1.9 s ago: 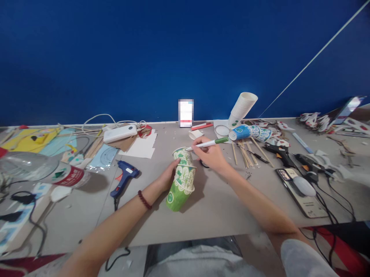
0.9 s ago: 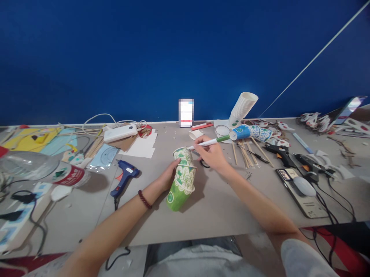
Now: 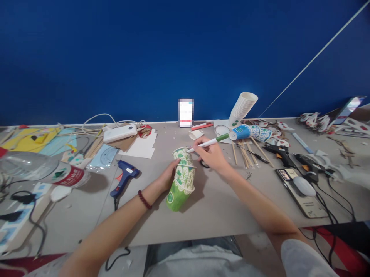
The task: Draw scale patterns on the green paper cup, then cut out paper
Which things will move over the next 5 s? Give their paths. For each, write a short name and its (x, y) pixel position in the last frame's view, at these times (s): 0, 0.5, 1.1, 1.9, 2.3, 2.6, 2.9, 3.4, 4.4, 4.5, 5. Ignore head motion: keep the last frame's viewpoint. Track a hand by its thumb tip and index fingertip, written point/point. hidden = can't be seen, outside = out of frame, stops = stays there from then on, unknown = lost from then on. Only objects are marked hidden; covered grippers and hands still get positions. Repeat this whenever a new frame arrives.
green patterned paper cup assembly: (182, 181) (181, 181) (182, 181) (185, 179) (184, 179) (179, 177) (176, 174) (175, 172) (175, 151) (176, 151) (178, 153)
white marker with green ends: (208, 143) (210, 142) (209, 144) (211, 141) (209, 142) (213, 144) (207, 147) (210, 147) (211, 140) (208, 142) (197, 145)
left hand: (181, 159)/(192, 164) (181, 158)/(192, 164) (181, 158)/(192, 164) (180, 158)/(190, 160) (180, 158)/(192, 162) (176, 157)/(189, 159) (173, 157)/(182, 158) (171, 154)/(185, 158) (168, 150)/(166, 146) (169, 149)/(165, 144) (168, 151)/(163, 144)
right hand: (194, 147)/(194, 148) (195, 145)/(196, 146) (194, 147)/(194, 149) (195, 143)/(195, 144) (195, 143)/(194, 144) (198, 141)/(193, 140) (195, 147)/(192, 145) (195, 148)/(194, 144) (212, 136)/(205, 126) (211, 135)/(205, 126) (200, 141)/(196, 134)

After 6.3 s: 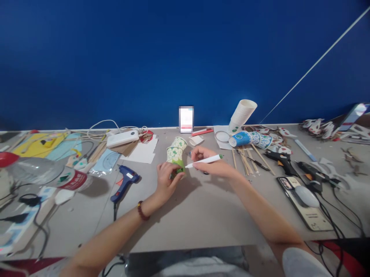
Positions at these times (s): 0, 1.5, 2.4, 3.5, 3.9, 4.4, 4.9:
green patterned paper cup assembly: (176, 155) (175, 155) (173, 153) (170, 148) stops
white marker with green ends: (205, 161) (192, 164) (205, 149) (205, 152) stops
white paper cup piece with green print: (196, 141) (196, 141) (196, 141) (196, 134) (191, 152) (191, 172) (189, 169)
left hand: (182, 172)/(180, 171) (184, 176)/(185, 174) (183, 176)/(191, 173) (179, 171)/(185, 166) (183, 176)/(182, 161) (188, 181)/(185, 163) (186, 179)/(184, 162)
right hand: (193, 164)/(193, 161) (186, 168)/(191, 170) (208, 152)/(204, 149) (201, 145)/(198, 144) (201, 151)/(199, 148) (199, 164)/(192, 159) (196, 165)/(192, 156)

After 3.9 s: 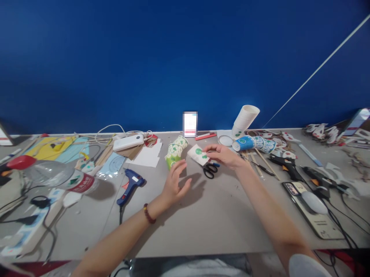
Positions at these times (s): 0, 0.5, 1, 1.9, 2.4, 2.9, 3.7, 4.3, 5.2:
white paper cup piece with green print: (198, 155) (198, 175) (197, 172) (202, 178) (195, 164) (186, 162) (188, 173) stops
black-handled scissors: (207, 168) (207, 168) (207, 168) (214, 167) (216, 168) (217, 179) (212, 188) stops
left hand: (188, 179)/(187, 165) (193, 185)/(190, 166) (191, 183)/(189, 166) (195, 189)/(192, 173) (186, 174)/(184, 159) (177, 171)/(174, 158) (181, 182)/(181, 167) stops
right hand: (206, 155)/(203, 152) (204, 168)/(197, 162) (201, 168)/(197, 160) (213, 173)/(211, 172) (215, 170)/(217, 171) (221, 185)/(215, 184) (217, 196)/(213, 193) (213, 195)/(212, 192) (213, 197)/(212, 193)

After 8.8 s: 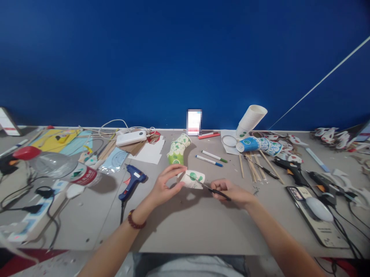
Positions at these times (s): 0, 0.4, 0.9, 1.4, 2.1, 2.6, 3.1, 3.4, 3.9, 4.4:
white paper cup piece with green print: (193, 179) (192, 180) (193, 181) (192, 182) (192, 178) (184, 181) (176, 168) (178, 169) (188, 178) (196, 190)
black-handled scissors: (212, 190) (212, 191) (213, 192) (213, 193) (214, 190) (207, 194) (219, 180) (211, 180) (213, 178) (210, 176)
left hand: (182, 182)/(187, 171) (181, 183)/(186, 171) (182, 185)/(186, 173) (182, 188)/(185, 175) (185, 186)/(187, 170) (174, 179)/(182, 171) (175, 169)/(172, 168) (179, 172)/(178, 169) (183, 178)/(181, 167) (188, 187)/(191, 177)
right hand: (212, 197)/(217, 196) (213, 197)/(217, 196) (214, 200)/(217, 198) (214, 197)/(217, 198) (218, 194)/(218, 197) (210, 196)/(211, 203) (222, 187)/(216, 188) (207, 187)/(211, 185) (209, 190)/(211, 182) (205, 190)/(208, 180)

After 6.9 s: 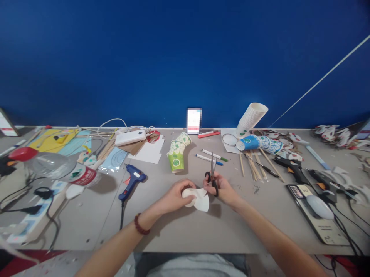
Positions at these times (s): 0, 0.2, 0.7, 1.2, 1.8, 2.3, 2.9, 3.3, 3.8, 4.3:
white paper cup piece with green print: (197, 199) (198, 198) (198, 199) (200, 200) (199, 195) (199, 197) (189, 187) (184, 183) stops
black-handled scissors: (212, 177) (213, 176) (212, 176) (204, 183) (207, 186) (209, 183) (209, 184) (203, 182) (203, 180) (206, 178)
left hand: (194, 198)/(196, 192) (196, 199)/(196, 195) (196, 201)/(199, 197) (196, 193)/(199, 193) (188, 193)/(194, 189) (189, 192)/(197, 188) (186, 185)/(189, 183) (182, 180)/(184, 178) (181, 179)/(183, 177) (184, 179)/(180, 166)
right hand: (204, 188)/(208, 180) (205, 187)/(209, 179) (203, 188)/(209, 180) (200, 192)/(204, 182) (199, 195)/(204, 184) (203, 186)/(209, 180) (201, 189)/(207, 180) (205, 191)/(207, 182) (212, 189)/(210, 182) (214, 184)/(212, 179)

